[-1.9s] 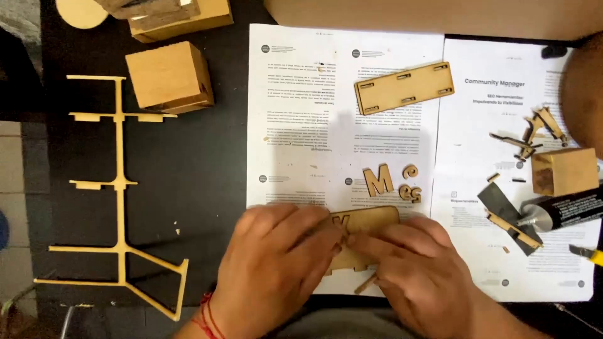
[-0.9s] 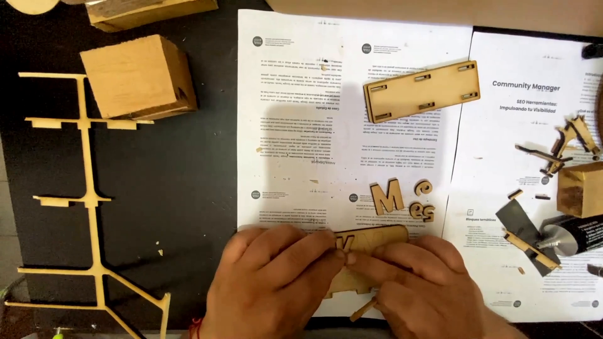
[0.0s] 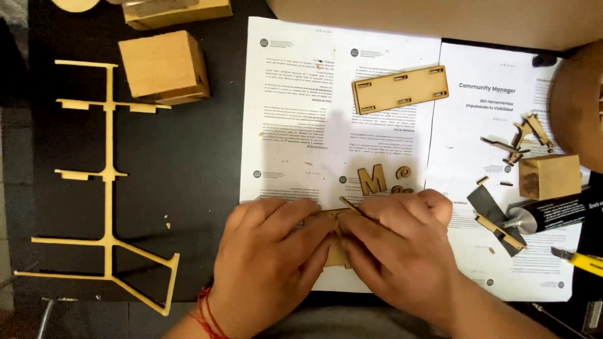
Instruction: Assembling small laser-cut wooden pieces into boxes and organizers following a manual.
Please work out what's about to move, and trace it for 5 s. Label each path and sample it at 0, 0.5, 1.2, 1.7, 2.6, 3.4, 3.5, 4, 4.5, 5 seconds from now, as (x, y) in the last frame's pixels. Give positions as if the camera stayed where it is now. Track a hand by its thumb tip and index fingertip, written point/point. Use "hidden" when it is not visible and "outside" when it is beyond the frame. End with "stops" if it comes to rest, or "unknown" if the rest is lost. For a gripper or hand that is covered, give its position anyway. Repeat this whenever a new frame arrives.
wooden letter M: (372, 180) (372, 180) (372, 180) (372, 180) (372, 180) (372, 180) (372, 180) (372, 180) (372, 180) (401, 191)
thin wooden glue applicator stick: (352, 205) (352, 202) (477, 254) (567, 291) (530, 252) (527, 248) (528, 248) outside (587, 314) (554, 325)
left hand: (327, 231)/(333, 222) (331, 229)/(333, 219) (339, 266)/(343, 269) (566, 292)/(558, 282) (590, 238)/(585, 233) outside/(597, 236) outside (418, 202)/(419, 170) (403, 219)/(390, 185) (422, 243)/(433, 196)
right hand: (347, 228)/(339, 217) (340, 227)/(341, 217) (574, 315)/(585, 333) (561, 295)/(558, 287) (528, 266)/(518, 268) (530, 264)/(515, 262) (532, 263)/(517, 260) outside (579, 324)/(573, 320) (547, 334)/(540, 332)

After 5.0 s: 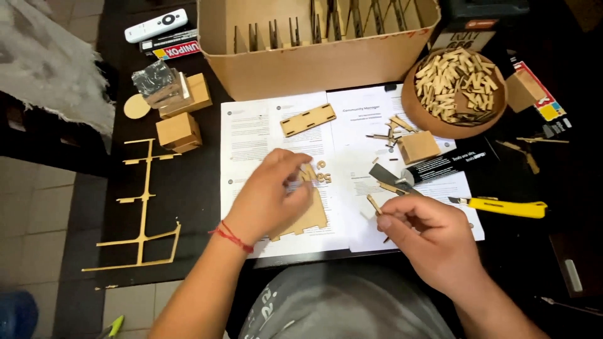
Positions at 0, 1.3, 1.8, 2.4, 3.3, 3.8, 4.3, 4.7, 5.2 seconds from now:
wooden letter M: (307, 172) (318, 234) (318, 235) (320, 238) (316, 243) (314, 243) (318, 245) stops
thin wooden glue applicator stick: (376, 207) (337, 232) (339, 241) (346, 241) (349, 243) (349, 254) (354, 240) (352, 234) (344, 249)
left hand: (306, 187)/(310, 162) (314, 251)/(310, 221) (316, 254)/(310, 221) (324, 257)/(316, 223) (321, 261)/(314, 226) (318, 260)/(312, 226) (323, 263)/(318, 226) stops
right hand: (382, 219)/(382, 221) (348, 235)/(351, 241) (352, 241)/(351, 245) (363, 240)/(360, 246) (367, 239)/(367, 245) (374, 244)/(368, 255) (367, 239)/(368, 241) (368, 231)/(366, 236) (359, 251)/(358, 252)

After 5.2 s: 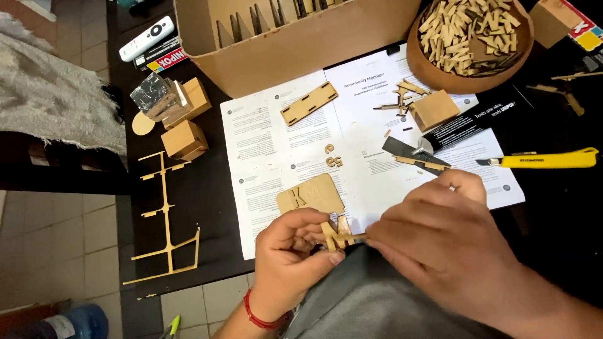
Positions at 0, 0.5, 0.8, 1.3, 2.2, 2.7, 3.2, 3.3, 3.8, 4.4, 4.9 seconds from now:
wooden letter M: (336, 234) (337, 233) (338, 231) (340, 236) (343, 248) (347, 246) (318, 240) (309, 241) (313, 244) (316, 252) (317, 259)
thin wooden glue applicator stick: (355, 237) (346, 234) (344, 245) (351, 239) (366, 248) (357, 244) (332, 245) (336, 240) (332, 236) (348, 244) (351, 247)
left hand: (342, 253)/(327, 219) (342, 251)/(326, 220) (344, 252)/(327, 218) (342, 255)/(332, 217) (340, 268)/(338, 226) (337, 255)/(333, 227) (312, 255)/(305, 223) (299, 257)/(299, 220) (305, 259)/(302, 222) (306, 269)/(308, 231) (307, 272)/(308, 237)
right hand: (372, 237)/(372, 238) (363, 234)/(365, 241) (367, 245)/(366, 251) (385, 235)/(367, 234) (381, 246)/(378, 243) (368, 245)/(365, 244) (343, 251)/(338, 244) (347, 240)/(341, 235) (347, 237)/(349, 236) (382, 232)/(365, 241) (380, 246)/(372, 241)

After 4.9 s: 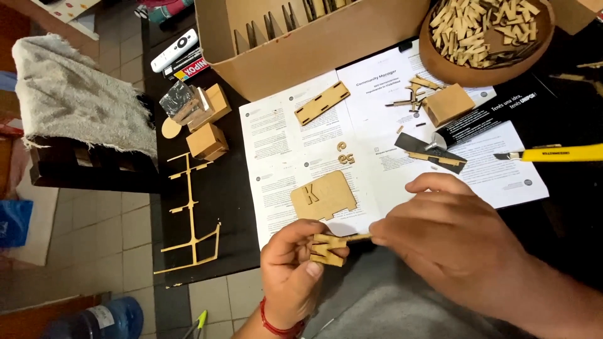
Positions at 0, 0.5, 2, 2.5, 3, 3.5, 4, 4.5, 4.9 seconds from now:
wooden letter M: (328, 250) (336, 252) (342, 253) (347, 251) (350, 246) (353, 238) (400, 181) (400, 181) (395, 189)
thin wooden glue applicator stick: (358, 237) (360, 240) (359, 244) (362, 241) (376, 237) (382, 229) (424, 175) (416, 174) (416, 176)
left hand: (317, 262)/(320, 229) (324, 259)/(335, 231) (331, 259)/(343, 231) (335, 262)/(344, 231) (338, 251)/(353, 225) (339, 238)/(358, 217) (355, 180)/(368, 165) (395, 199)/(388, 156) (399, 205)/(387, 179)
right hand: (388, 237)/(379, 231) (378, 233)/(375, 236) (383, 227)/(379, 245) (384, 238)/(379, 246) (401, 222)/(394, 236) (412, 200)/(401, 225) (437, 172)/(436, 180) (429, 178)/(429, 178) (427, 183)/(428, 180)

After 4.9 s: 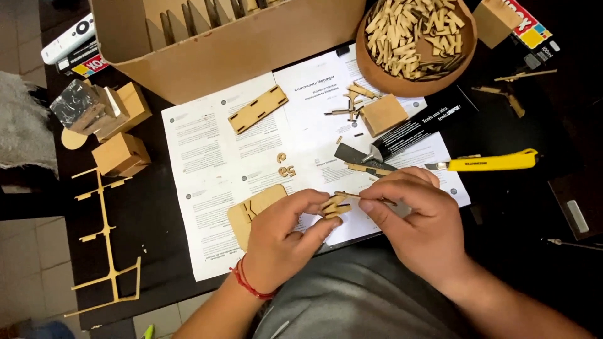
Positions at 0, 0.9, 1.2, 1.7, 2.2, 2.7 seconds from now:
wooden letter M: (334, 206) (411, 126) (406, 125) (407, 128) (344, 134) (300, 235)
thin wooden glue applicator stick: (352, 195) (367, 169) (367, 164) (367, 165) (385, 165) (317, 242)
left hand: (337, 224)/(324, 198) (412, 139)/(412, 117) (409, 135)/(407, 120) (410, 138)/(410, 123) (342, 154)/(337, 118) (288, 254)/(300, 213)
right hand: (363, 202)/(363, 199) (381, 176)/(375, 176) (382, 173)/(375, 174) (383, 173)/(376, 176) (399, 175)/(392, 169) (338, 229)/(328, 238)

